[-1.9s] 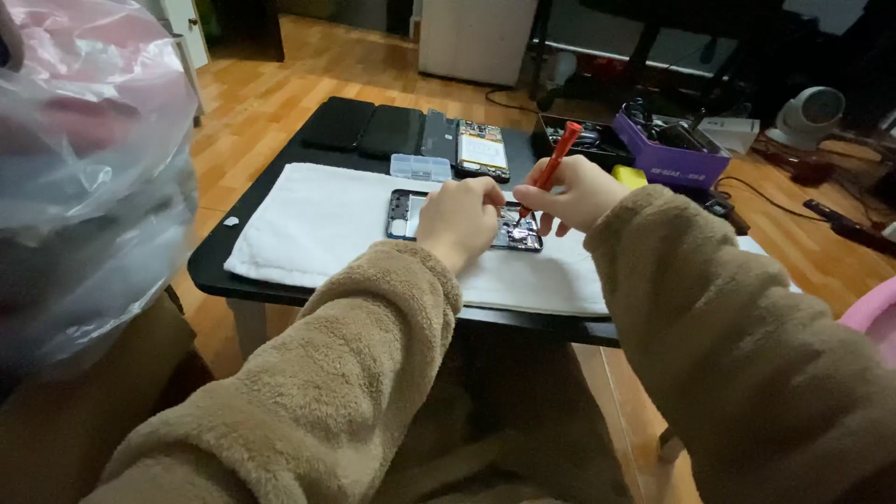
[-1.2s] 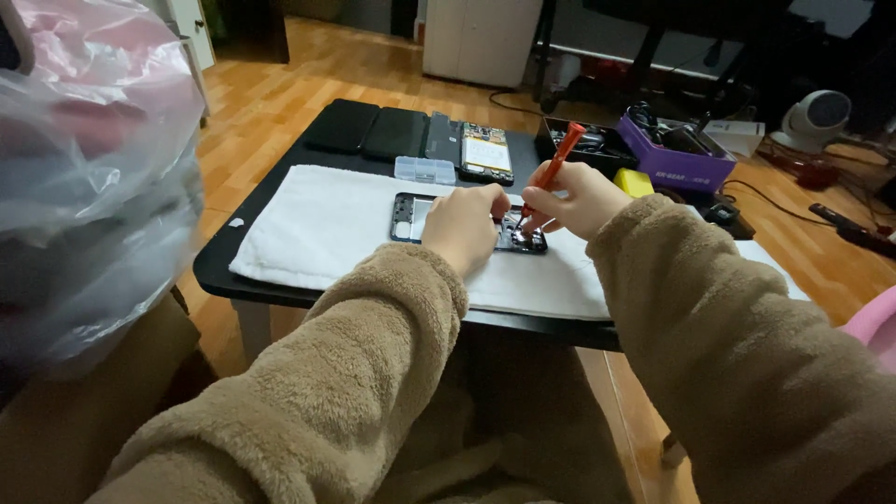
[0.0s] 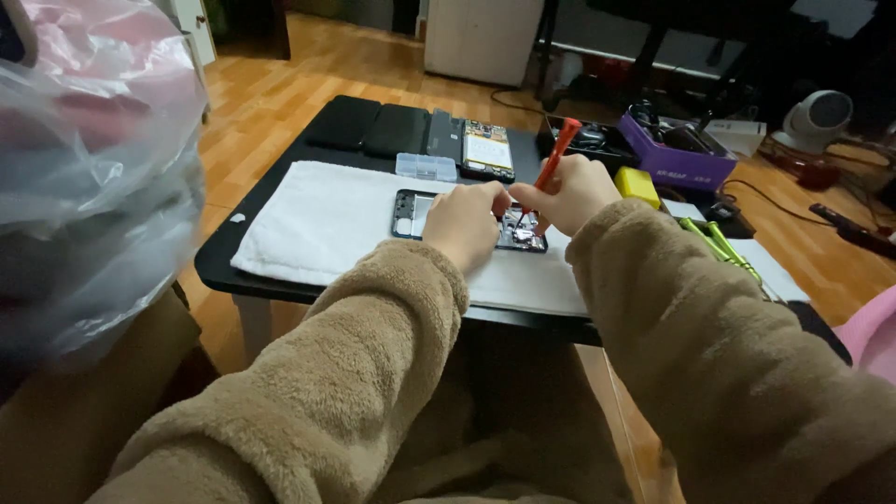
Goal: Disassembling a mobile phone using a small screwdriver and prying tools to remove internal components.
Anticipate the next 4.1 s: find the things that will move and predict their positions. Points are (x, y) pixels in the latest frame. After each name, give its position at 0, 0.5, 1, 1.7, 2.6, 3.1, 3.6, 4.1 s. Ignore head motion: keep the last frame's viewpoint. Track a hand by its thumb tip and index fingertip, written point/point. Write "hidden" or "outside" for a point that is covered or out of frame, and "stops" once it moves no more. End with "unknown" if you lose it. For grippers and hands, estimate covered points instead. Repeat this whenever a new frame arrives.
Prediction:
red screwdriver: (552, 164) (595, 160) (578, 169) (575, 170) (558, 171) stops
left hand: (486, 219)/(503, 216) (506, 216)/(511, 212) stops
right hand: (511, 196)/(533, 211) (564, 178)/(564, 200) (555, 188)/(549, 196) (552, 192)/(544, 194) (523, 195)/(525, 203) stops

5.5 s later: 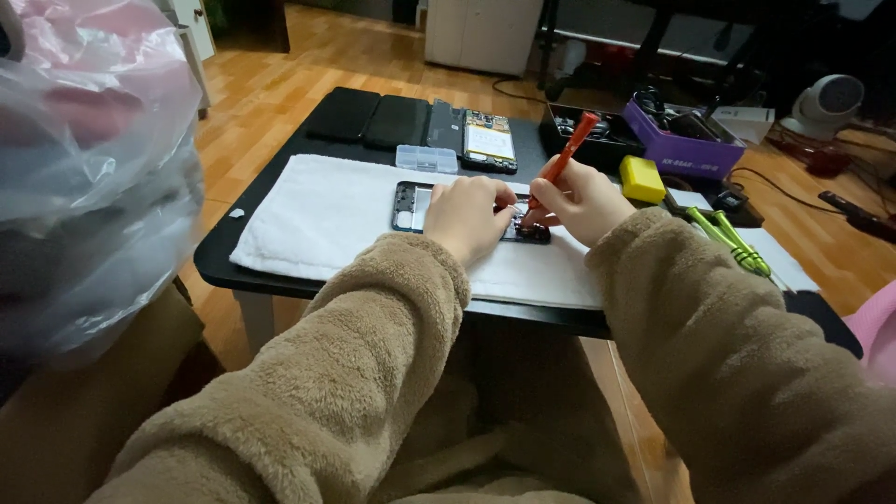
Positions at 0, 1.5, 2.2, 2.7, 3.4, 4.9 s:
red screwdriver: (561, 161) (587, 238) stops
left hand: (511, 210)/(517, 206) (509, 210)/(515, 207) (501, 209)/(508, 211) (501, 204)/(504, 197) (504, 211)/(501, 210) (498, 212)/(497, 197)
right hand: (532, 185)/(530, 191) (600, 225)/(560, 208) (609, 222)/(583, 208) (607, 222)/(585, 208) (607, 220)/(582, 208) (619, 210)/(614, 202)

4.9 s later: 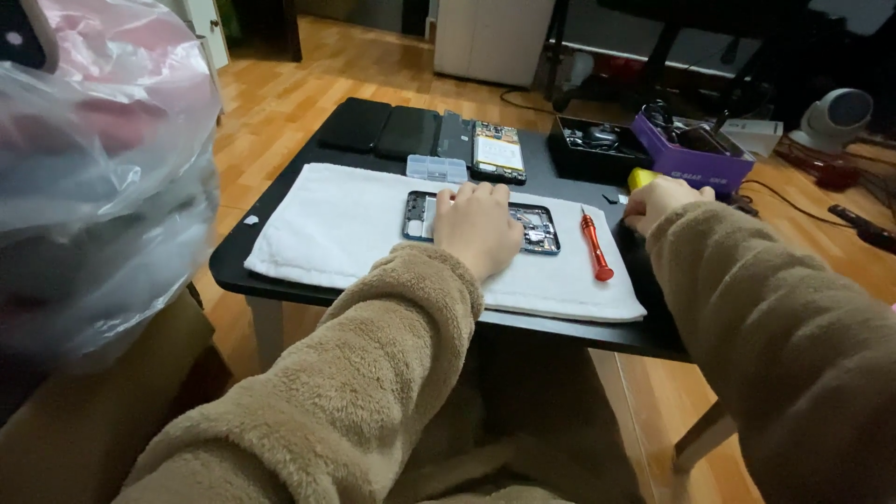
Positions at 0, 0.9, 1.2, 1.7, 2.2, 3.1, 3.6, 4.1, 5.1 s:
black phone frame with metal plate: (480, 223) (483, 223) (482, 223) (491, 181) stops
left hand: (507, 222)/(506, 207) (468, 214)/(465, 196) (455, 211)/(430, 195) (473, 134)/(442, 144) (474, 171)/(454, 154) (466, 175)/(450, 156) stops
right hand: (627, 222)/(622, 214) (570, 216)/(573, 213) (539, 224)/(536, 232) (527, 215)/(530, 228) (505, 219)/(511, 214) (521, 201)/(520, 207) (521, 220)/(513, 220) (517, 226)/(508, 222) (517, 226)/(509, 224)

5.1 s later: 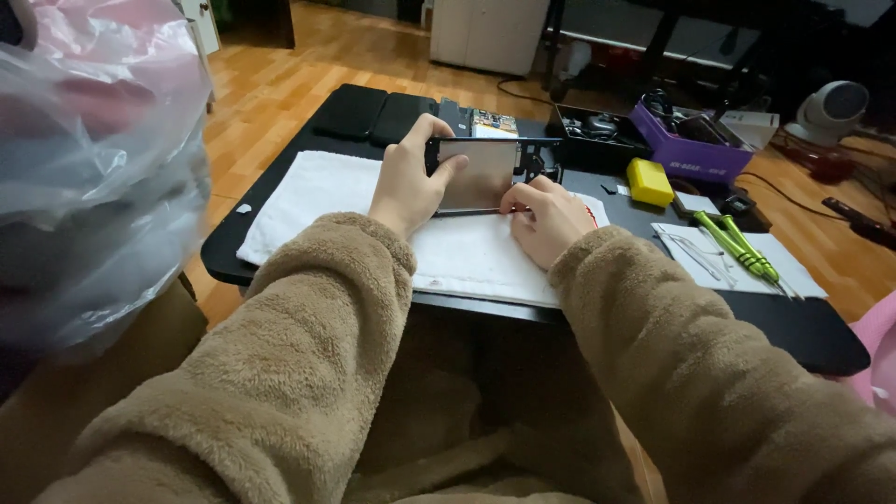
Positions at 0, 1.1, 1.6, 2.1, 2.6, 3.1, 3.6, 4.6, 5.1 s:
left hand: (464, 159)/(450, 140) (464, 158)/(452, 140) (464, 157)/(450, 141) (462, 159)/(451, 142) (462, 159)/(450, 141) (459, 161)/(453, 143) (442, 177)/(442, 164) (456, 163)/(450, 159) (458, 163)/(451, 158)

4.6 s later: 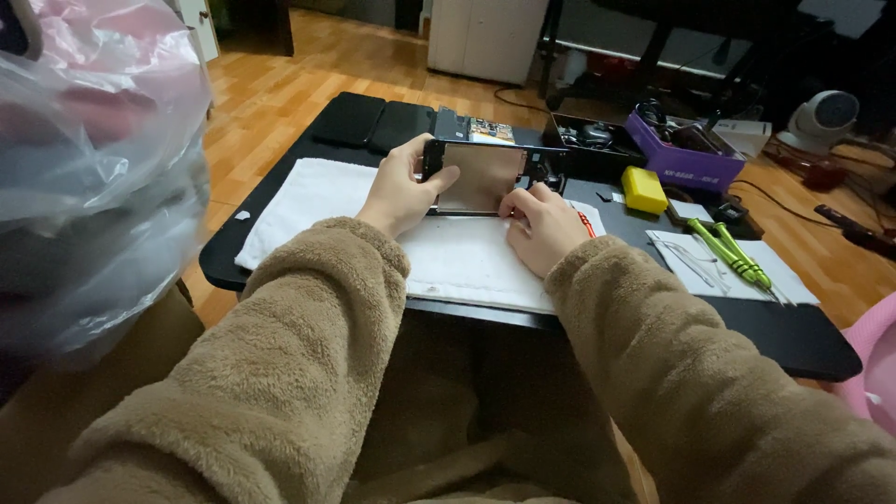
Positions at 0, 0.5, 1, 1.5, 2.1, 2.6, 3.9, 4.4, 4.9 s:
black phone frame with metal plate: (491, 179) (493, 179) (493, 178) (493, 178) (493, 177) (493, 178) (493, 177) (493, 176) (463, 151)
left hand: (455, 171)/(449, 166) (456, 170)/(449, 165) (458, 171)/(449, 167) (458, 169)/(450, 165) (455, 170)/(451, 165) (459, 171)/(451, 167) (457, 170)/(451, 166) (458, 168)/(451, 166) (422, 134)/(418, 146)
right hand: (514, 228)/(508, 215) (515, 227)/(510, 215) (514, 228)/(509, 216) (515, 225)/(508, 218) (514, 228)/(509, 215) (515, 225)/(509, 213) (515, 226)/(509, 214) (524, 222)/(515, 196) (565, 173)/(562, 161)

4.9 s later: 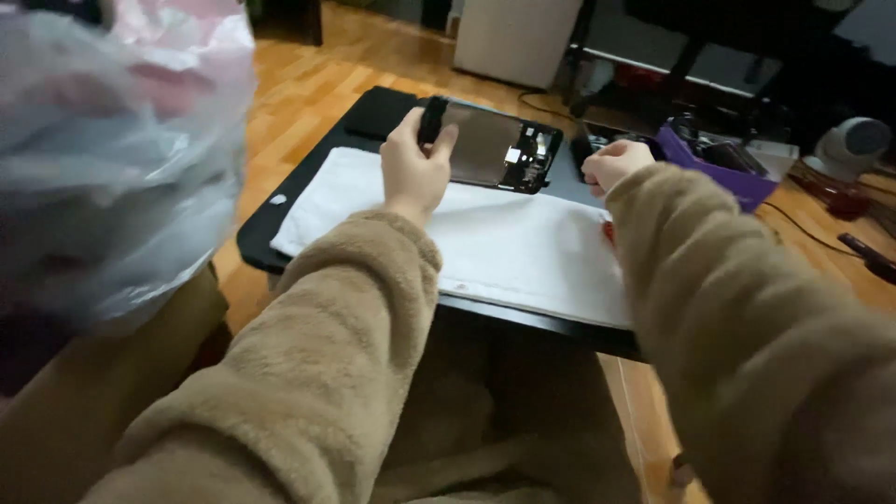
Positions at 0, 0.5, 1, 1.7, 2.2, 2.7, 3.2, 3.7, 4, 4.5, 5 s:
black phone frame with metal plate: (489, 147) (460, 123) (453, 124) (458, 126) (468, 150) (476, 150) (474, 154) (474, 153) (482, 160) (488, 162) (493, 165)
opened phone with exposed battery: (519, 132) (519, 132) (510, 150) (532, 145) (604, 205) (547, 264) (542, 270) (576, 264) (609, 263) (603, 264) (574, 238)
left hand: (449, 128)/(445, 140) (421, 111)/(419, 116) (411, 114)/(408, 116) (418, 113)/(414, 107) (426, 134)/(416, 115) (433, 133)/(430, 117) (432, 137)/(427, 122) (432, 137)/(426, 120) (438, 144)/(434, 128) (443, 143)/(440, 132) (443, 142)/(447, 132)
right hand: (587, 175)/(584, 163) (505, 160)/(544, 157) (502, 152)/(548, 158) (553, 145)/(556, 150) (604, 219)/(620, 216) (514, 289)/(495, 267) (574, 261)/(507, 229) (581, 231)/(575, 222) (619, 229)/(610, 219) (630, 230)/(621, 212) (621, 213)/(601, 205)

